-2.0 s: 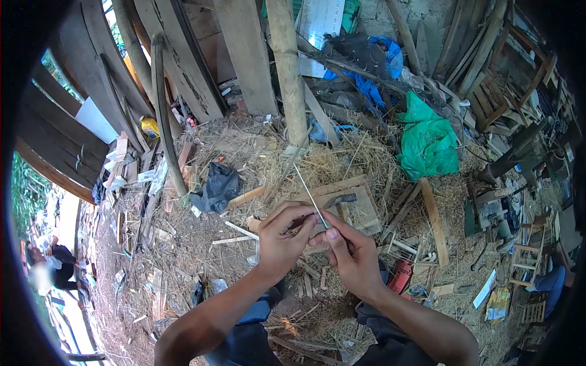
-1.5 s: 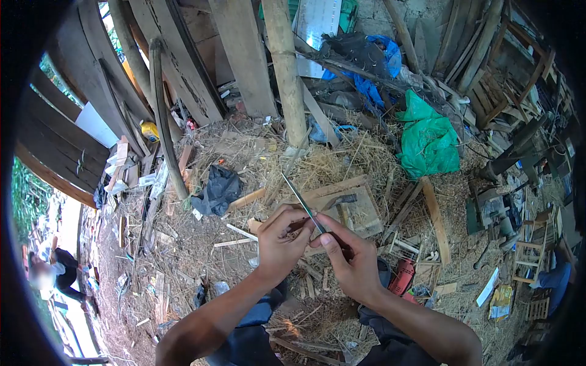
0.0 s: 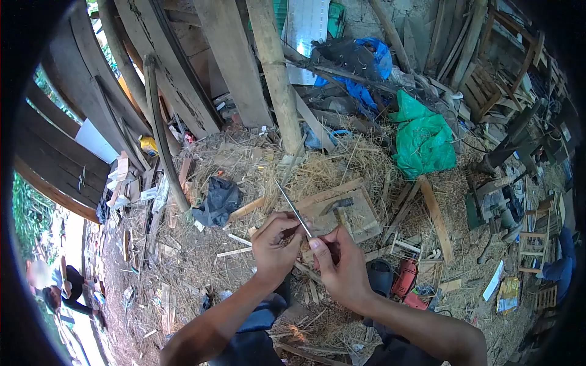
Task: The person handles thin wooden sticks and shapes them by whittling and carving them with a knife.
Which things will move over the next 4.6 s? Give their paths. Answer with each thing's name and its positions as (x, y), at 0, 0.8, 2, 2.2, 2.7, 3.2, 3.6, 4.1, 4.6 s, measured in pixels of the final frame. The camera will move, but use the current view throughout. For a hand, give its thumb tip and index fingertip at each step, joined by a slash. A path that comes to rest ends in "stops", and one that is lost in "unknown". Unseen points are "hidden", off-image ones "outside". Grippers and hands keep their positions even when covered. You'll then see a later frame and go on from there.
knife with narrow steel blade: (305, 227) (321, 219) (334, 237) (342, 226) (333, 234) (321, 210) (297, 213) (304, 212) (285, 212)
thin wooden stick: (291, 238) hidden hidden (353, 216) hidden hidden hidden hidden (305, 243)
left hand: (302, 230)/(299, 226) (293, 181)/(286, 151) (372, 190)/(377, 147) (405, 172)/(406, 114) (374, 181)/(374, 149) (328, 170)/(300, 148) (304, 222)/(298, 220) (297, 218)/(296, 212) (289, 225)/(286, 216)
right hand: (315, 243)/(325, 245) (328, 232)/(338, 231) (334, 245)/(344, 238) (344, 239)/(352, 234) (340, 244)/(348, 235) (328, 236)/(337, 233) (293, 247)/(312, 224) (314, 213)/(318, 209) (337, 263)/(354, 243)

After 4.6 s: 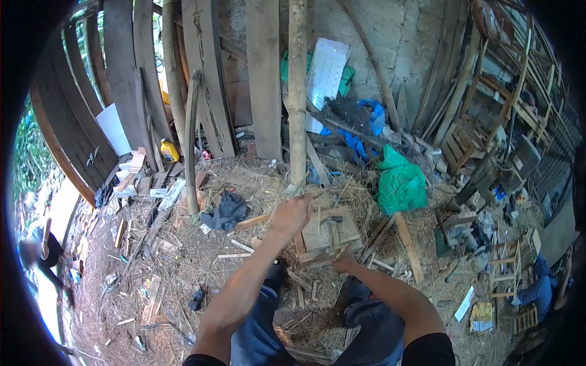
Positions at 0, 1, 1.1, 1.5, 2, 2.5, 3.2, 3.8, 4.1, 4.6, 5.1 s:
knife with narrow steel blade: (309, 197) (320, 201) (321, 202) (320, 204) (321, 206) (319, 204) (321, 213) (297, 215) (312, 200) (335, 213) (324, 215)
wooden-handled hammer: (335, 235) (333, 190) (334, 192) (334, 202) (335, 205) (350, 188) (354, 219) (352, 235) (345, 251) stops
thin wooden stick: (319, 218) (318, 221) (318, 221) (318, 223) (322, 225) (325, 220) (325, 224) (300, 199) (295, 188) (345, 184) (334, 197)
left hand: (312, 203)/(309, 201) (318, 205)/(315, 204) (318, 206)/(315, 204) (320, 205)/(316, 203) (322, 208)/(316, 206) (322, 210)/(316, 205) (323, 219)/(318, 211) (301, 215)/(295, 213) (311, 206)/(312, 208) (327, 199)/(324, 188) (314, 218)/(310, 217)
right hand: (328, 261)/(341, 249) (344, 216)/(349, 211) (345, 218)/(350, 213) (348, 221)/(353, 217) (345, 223)/(350, 217) (349, 213)/(356, 211) (343, 225)/(349, 225) (356, 255)/(363, 241) (341, 240)/(346, 228) (342, 213)/(349, 210) (335, 216)/(343, 211)

